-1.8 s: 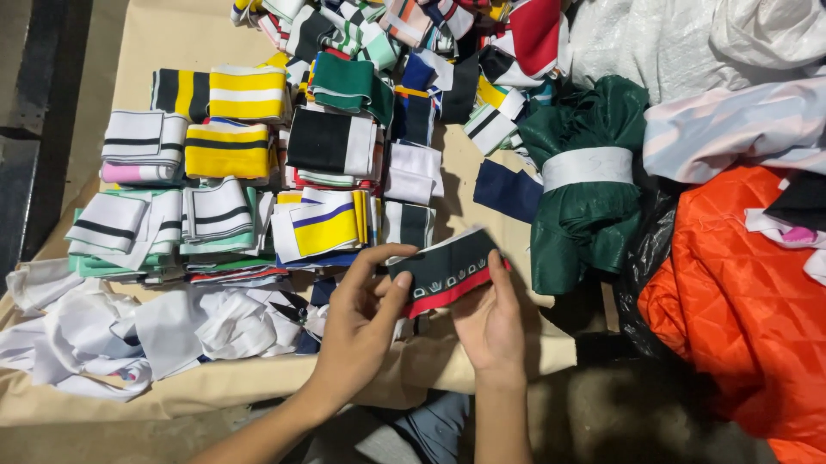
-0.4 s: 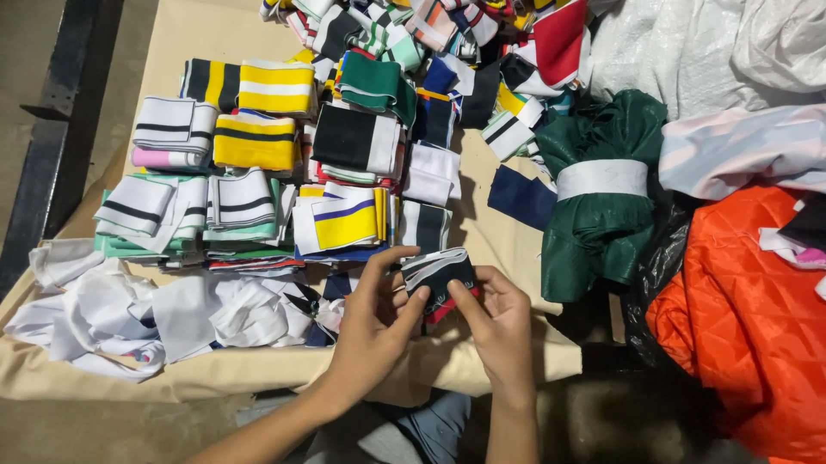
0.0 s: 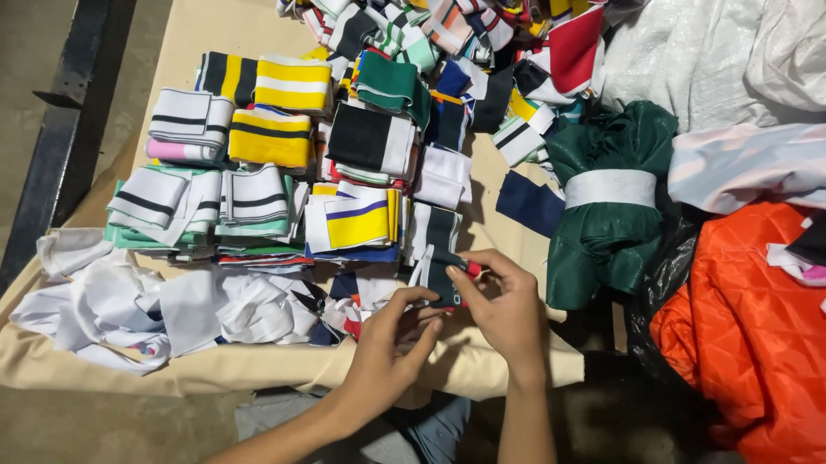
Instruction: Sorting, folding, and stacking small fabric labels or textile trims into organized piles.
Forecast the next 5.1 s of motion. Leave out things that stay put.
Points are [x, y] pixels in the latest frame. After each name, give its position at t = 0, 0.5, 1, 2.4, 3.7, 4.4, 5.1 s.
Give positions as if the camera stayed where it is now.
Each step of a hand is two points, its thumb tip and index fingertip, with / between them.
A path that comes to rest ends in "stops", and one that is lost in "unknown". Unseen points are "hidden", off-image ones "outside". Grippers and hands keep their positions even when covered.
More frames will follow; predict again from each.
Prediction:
dark green trim with red edge and logos: [445, 277] [435, 232] [431, 226] [437, 237] stops
peach trim with orange stripe: [448, 26] [448, 26] [448, 26] [474, 7] [455, 120] [465, 128] [466, 141]
left hand: [440, 324]/[439, 304] [434, 308]/[439, 267] [442, 312]/[425, 253] [462, 16]/outside [442, 111]/[444, 108] [437, 113]/[446, 111] [453, 128]/[456, 116]
right hand: [452, 272]/[455, 263] [441, 228]/[454, 216] [444, 239]/[435, 213] [481, 12]/[486, 4] [460, 144]/[460, 137] [471, 137]/[471, 123] [464, 129]/[461, 131]

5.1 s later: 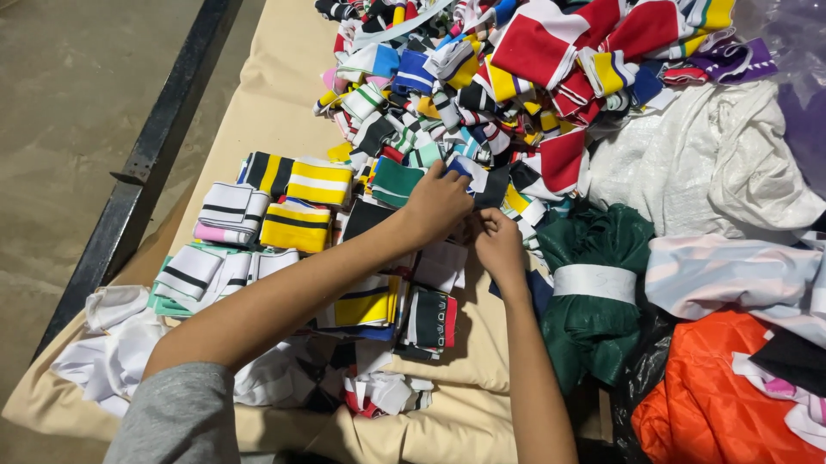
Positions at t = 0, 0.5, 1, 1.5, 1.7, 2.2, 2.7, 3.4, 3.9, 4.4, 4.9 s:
peach trim with orange stripe: [467, 228] [455, 215] stops
white, blue and pink trim: hidden hidden [461, 37] [461, 37] [461, 37] [470, 52] [514, 183] [485, 366] [467, 335] [464, 336] [446, 339]
small yellow and gray trim with navy stripe: [454, 63] [454, 63] [470, 56] [466, 82] [461, 107] [455, 147] stops
left hand: [457, 215]/[461, 205] [455, 139]/[455, 118] [461, 75]/[465, 65] [462, 88]/[463, 93] [476, 119]/[464, 82] [462, 70]/[461, 59] [500, 197]/[512, 170] [471, 354]/[467, 351] [439, 324]/[435, 322] [468, 369]/[465, 354] [439, 343]/[435, 331]
right hand: [466, 219]/[464, 219] [490, 146]/[494, 150] [490, 128]/[497, 124] [480, 97]/[497, 79] [490, 103]/[513, 75] [469, 79]/[475, 77] [500, 190]/[507, 176] [480, 359]/[481, 346] [488, 341]/[493, 342] [476, 340]/[462, 342] [452, 340]/[453, 328]

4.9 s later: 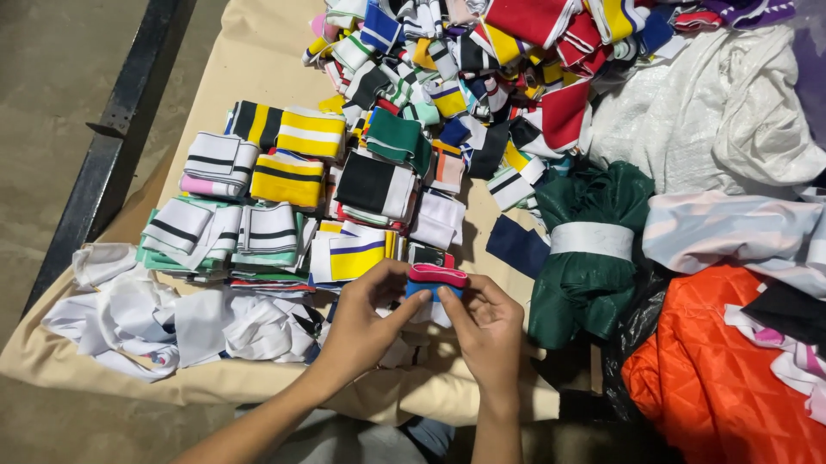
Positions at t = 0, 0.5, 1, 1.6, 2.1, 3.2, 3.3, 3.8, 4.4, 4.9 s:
white, blue and pink trim: [435, 289] [401, 269] [320, 134] [322, 131] [323, 129] [311, 133] stops
red and white trim: [529, 17] [529, 17] [529, 17] [529, 17] [529, 17] [529, 17] [529, 17] [529, 17] [554, 12] [562, 9]
left hand: [428, 293]/[424, 281] [386, 281]/[376, 246] [291, 135]/[288, 106] [296, 138]/[307, 113] [302, 152]/[310, 126] [346, 385]/[347, 369] [367, 368]/[361, 348] [480, 164]/[480, 157] [540, 25]/outside [546, 12]/outside
right hand: [441, 291]/[443, 280] [418, 271]/[419, 268] [333, 138]/[347, 128] [328, 140]/[324, 123] [322, 150]/[319, 130] [362, 369]/[367, 362] [375, 366]/[369, 348] [522, 148]/[516, 176] [560, 35]/[577, 13] [552, 42]/[577, 5]

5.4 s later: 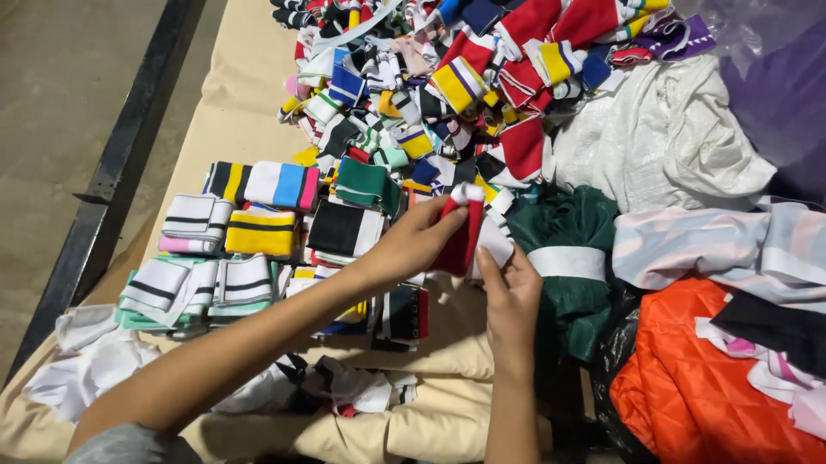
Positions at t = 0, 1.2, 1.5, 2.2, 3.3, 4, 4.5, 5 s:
red and white trim: [465, 233] [419, 363] [428, 370] [425, 379] [424, 367] [406, 327] [409, 324] [410, 313]
left hand: [464, 209]/[475, 226] [398, 364]/[431, 329] [404, 373]/[438, 335] [429, 396]/[425, 362] [403, 354]/[377, 364] [402, 293]/[404, 290] [410, 286]/[413, 281] [393, 336]/[409, 324]
right hand: [471, 245]/[475, 235] [424, 379]/[425, 356] [433, 375]/[431, 364] [442, 366]/[445, 363] [448, 358]/[447, 359] [406, 358]/[408, 360] [418, 352]/[420, 360] [426, 366]/[433, 339]

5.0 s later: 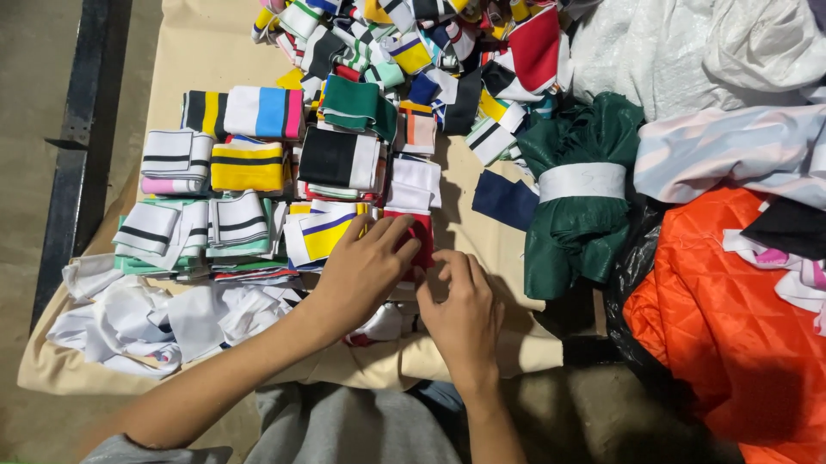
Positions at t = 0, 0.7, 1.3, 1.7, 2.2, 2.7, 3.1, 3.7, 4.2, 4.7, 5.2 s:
yellow and white trim with purple stripe: hidden hidden hidden hidden hidden hidden hidden [410, 245] [379, 291] [337, 239] [341, 232]
left hand: [397, 261]/[412, 248] [392, 266]/[416, 230] [400, 243]/[420, 215] [402, 247]/[419, 214] [463, 163]/[458, 149] outside outside [398, 236]/[412, 224] [369, 297]/[366, 269] [299, 254]/[277, 223] [300, 236]/[301, 220]
right hand: [431, 288]/[437, 260] [422, 293]/[422, 257] [423, 291]/[423, 254] [418, 292]/[421, 251] [488, 152]/[488, 152] [488, 51]/[475, 41] outside [406, 248]/[409, 228] [380, 301]/[381, 288] [328, 247]/[349, 205] [337, 229]/[344, 199]

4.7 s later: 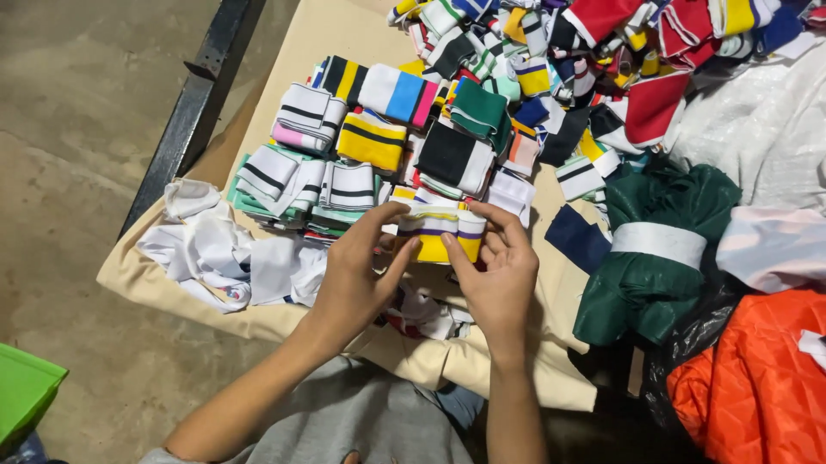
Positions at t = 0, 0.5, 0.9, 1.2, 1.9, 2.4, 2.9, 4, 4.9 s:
small yellow and white trim: [598, 155] [598, 155] [598, 155] [598, 155] [598, 155] [606, 151] [635, 152] [441, 234] [526, 199]
left hand: [416, 239]/[408, 206] [408, 222]/[416, 208] [424, 235]/[431, 225] [438, 235]/[436, 219] [565, 193]/[568, 181] [586, 143]/[591, 120] [608, 143]/[626, 127] [420, 233]/[435, 231] [496, 188]/[503, 186]
right hand: [438, 241]/[468, 207] [445, 226]/[465, 200] [443, 231]/[449, 224] [452, 239]/[461, 217] [628, 197]/[629, 194] [608, 158]/[612, 158] [623, 152]/[651, 135] [446, 238]/[455, 233] [535, 198]/[538, 199]

